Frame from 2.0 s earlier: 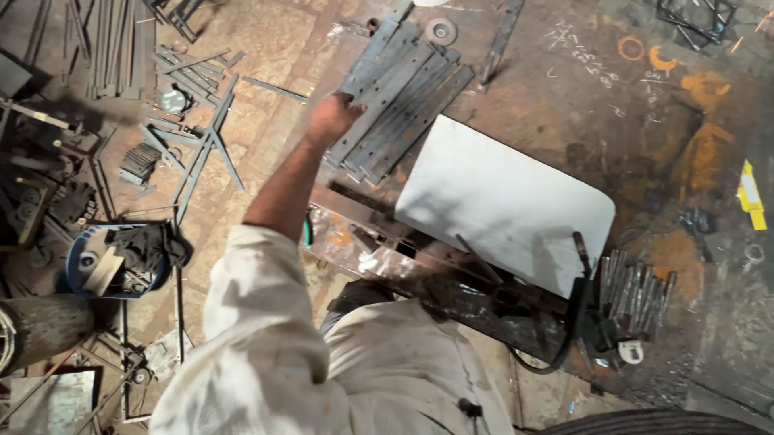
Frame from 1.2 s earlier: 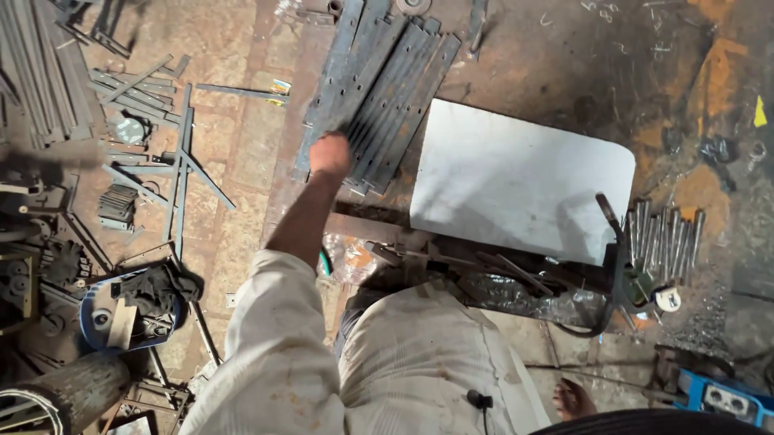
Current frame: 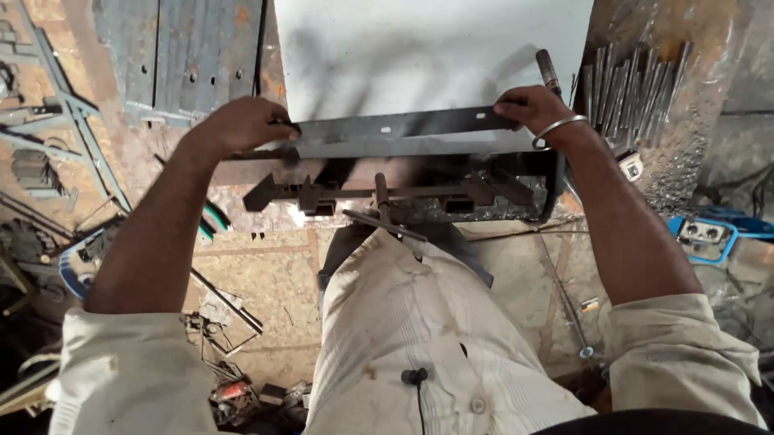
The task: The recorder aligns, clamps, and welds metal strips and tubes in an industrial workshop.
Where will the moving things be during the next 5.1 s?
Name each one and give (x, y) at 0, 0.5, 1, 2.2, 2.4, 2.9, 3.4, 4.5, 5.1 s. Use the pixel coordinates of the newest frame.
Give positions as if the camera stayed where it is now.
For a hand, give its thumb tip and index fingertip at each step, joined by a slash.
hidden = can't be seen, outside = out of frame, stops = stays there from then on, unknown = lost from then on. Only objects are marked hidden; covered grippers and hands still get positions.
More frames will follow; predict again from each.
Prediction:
flat steel strip with holes: (393, 128) (389, 136) (392, 155) (387, 160) (387, 163) (400, 165) (401, 163) (400, 161) (403, 157)
steel clamping jig with T-handle screw: (387, 190) (387, 190) (387, 190) (387, 190) (387, 190) (387, 190) (386, 189) (396, 187) (332, 192)
left hand: (298, 136)/(287, 139) (293, 139)/(289, 137) (302, 153)/(299, 148) (331, 168)/(352, 156) (336, 166)/(360, 157) (360, 166)/(376, 155) (361, 156)/(381, 157) (372, 171)/(371, 164) (365, 167)/(371, 155)
right hand: (492, 111)/(495, 116) (485, 125)/(488, 120) (488, 148)/(491, 144) (554, 177)/(556, 163) (494, 237)/(491, 230) (373, 223)/(402, 214) (365, 203)/(408, 213) (353, 175)/(393, 170) (352, 229)/(388, 216)

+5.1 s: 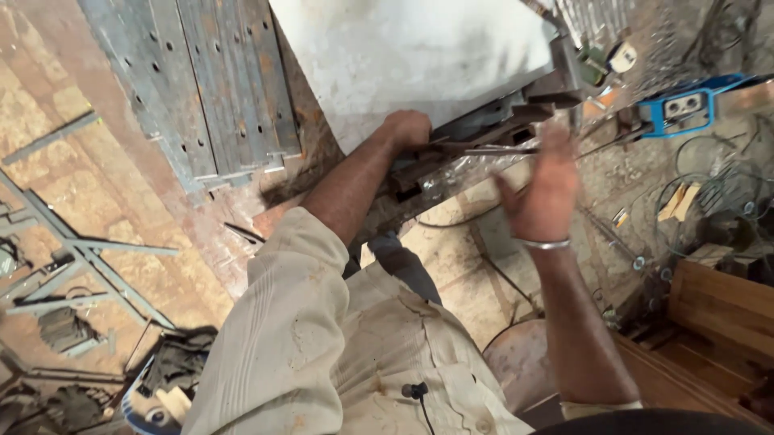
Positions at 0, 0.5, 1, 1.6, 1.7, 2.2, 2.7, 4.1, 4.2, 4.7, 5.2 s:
flat steel strip with holes: (455, 128) (453, 125) (453, 127) (447, 125) (443, 127) hidden hidden (462, 151) (465, 152) (431, 136) (434, 135)
steel clamping jig with T-handle screw: (466, 147) (467, 151) (469, 147) (472, 155) (471, 154) (488, 147) (492, 167) (483, 165) (482, 165) (457, 150) (462, 142)
left hand: (425, 153)/(423, 142) (427, 149)/(423, 139) (421, 138)/(425, 135) (415, 135)/(420, 132) (415, 135)/(419, 132) (434, 121)/(442, 111) (434, 161)/(439, 144) (419, 112)/(421, 81) (380, 118)/(376, 92) (351, 182)/(351, 167) (355, 202)/(357, 171)
right hand: (492, 175)/(541, 132) (542, 155)/(493, 138) (501, 141)/(528, 150) (498, 134)/(508, 127) (489, 139)/(490, 118) (495, 127)/(486, 105) (498, 153)/(479, 117) (523, 155)/(528, 146) (528, 164)/(528, 148) (522, 174)/(508, 149) (516, 158)/(512, 137)

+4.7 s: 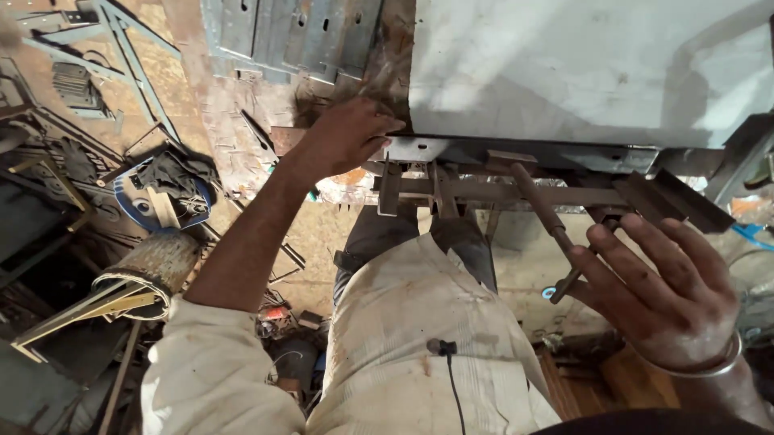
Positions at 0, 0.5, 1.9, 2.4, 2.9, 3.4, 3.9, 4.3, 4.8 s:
flat steel strip with holes: (508, 152) (511, 150) (540, 151) (536, 161) (518, 162) stops
steel clamping jig with T-handle screw: (522, 193) (532, 189) (548, 190) (547, 197) (537, 225) stops
shiny round metal rod: hidden hidden hidden hidden hidden hidden outside (732, 288) (675, 221)
left hand: (391, 142)/(401, 123) (384, 162)/(406, 129) (390, 151)/(411, 123) (386, 163)/(398, 130) (359, 259)/(323, 254) (395, 306)/(367, 293) (510, 318)/(505, 299) (718, 292)/(741, 257) (679, 234)/(677, 212)
right hand: (569, 283)/(576, 251) (575, 269)/(591, 242) (562, 291)/(578, 268) (582, 270)/(593, 250) outside outside outside (762, 302)/outside (671, 246)/(677, 235)

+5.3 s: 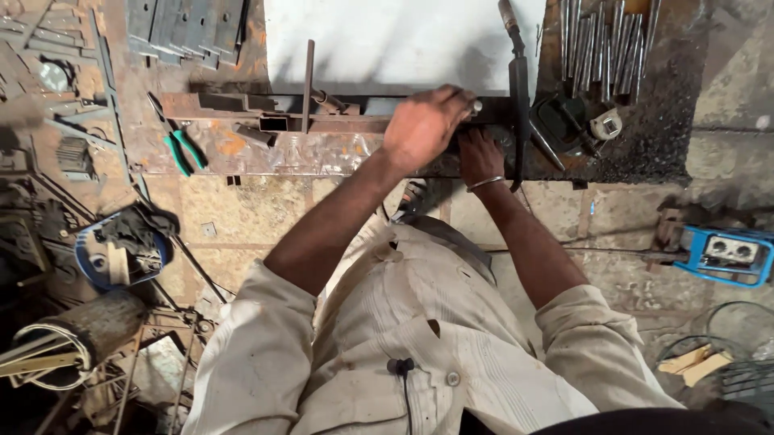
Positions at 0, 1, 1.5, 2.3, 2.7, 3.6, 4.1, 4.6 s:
short rectangular steel tube: (469, 140) (510, 148) (475, 106) (457, 106) (448, 106) (448, 80) (450, 78) (461, 81)
MIG welding torch: (519, 82) (519, 82) (519, 82) (512, 79) (523, 81) (561, 137) (488, 197) (486, 195)
left hand: (466, 111)/(471, 95) (464, 122)/(463, 107) (449, 118)/(463, 107) (450, 116)/(444, 106) (453, 121)/(444, 108) (470, 109)/(436, 98) (455, 107)/(454, 88) (463, 114)/(466, 96)
right hand: (464, 153)/(462, 134) (516, 160)/(519, 143) (487, 120)/(471, 108) (503, 120)/(529, 98) (508, 109)/(525, 96) (537, 137)/(544, 131) (473, 201)/(466, 205) (475, 196)/(466, 207)

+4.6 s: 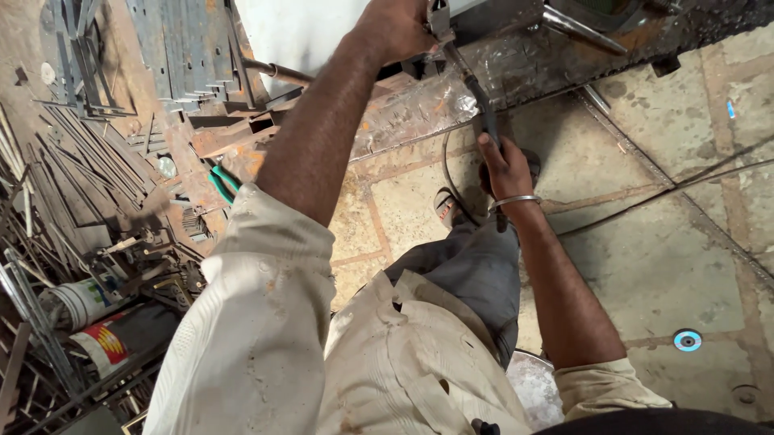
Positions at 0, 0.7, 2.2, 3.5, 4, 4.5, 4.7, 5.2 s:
short rectangular steel tube: (439, 17) (441, 8) (435, 54) outside stops
MIG welding torch: (487, 127) (484, 121) (731, 284) hidden hidden outside outside outside
left hand: (439, 47)/(438, 27) (434, 50)/(425, 39) (440, 62)/(417, 31) (423, 169)/(409, 156) (468, 212)/(452, 218) (480, 199)/(469, 207) (484, 210)/(476, 220) (490, 203)/(488, 213)
right hand: (485, 135)/(485, 153) (481, 130)/(478, 149) (765, 303)/(646, 260) unknown

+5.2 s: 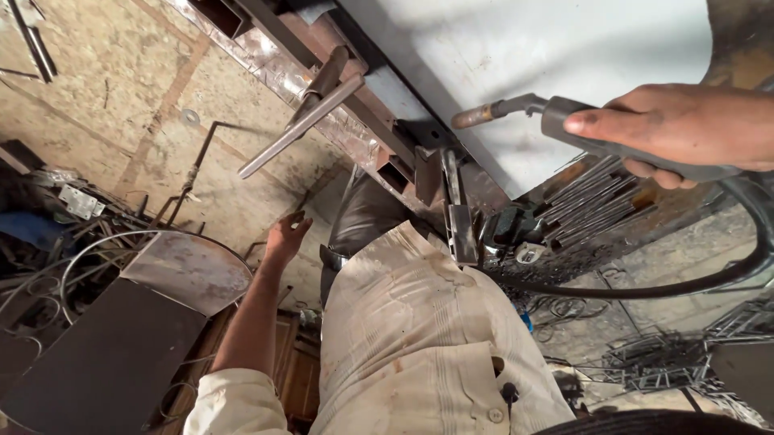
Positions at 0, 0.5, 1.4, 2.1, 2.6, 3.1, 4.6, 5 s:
MIG welding torch: (587, 128) (570, 136) (564, 122) (582, 114) (568, 118) (572, 121) (589, 156) (586, 170)
left hand: (309, 219)/(301, 212) (300, 221)/(292, 216) (303, 224)/(297, 218) (300, 231)/(292, 226) (297, 231)/(289, 226) (294, 225)/(287, 220) (283, 226)/(273, 218) (282, 223)/(270, 215)
right hand: (571, 135)/(622, 161) (557, 144)/(615, 169) (548, 125)/(632, 153) (576, 119)/(640, 149) (552, 120)/(623, 148) (557, 124)/(628, 150) (572, 152)/(595, 186) (576, 162)/(587, 197)

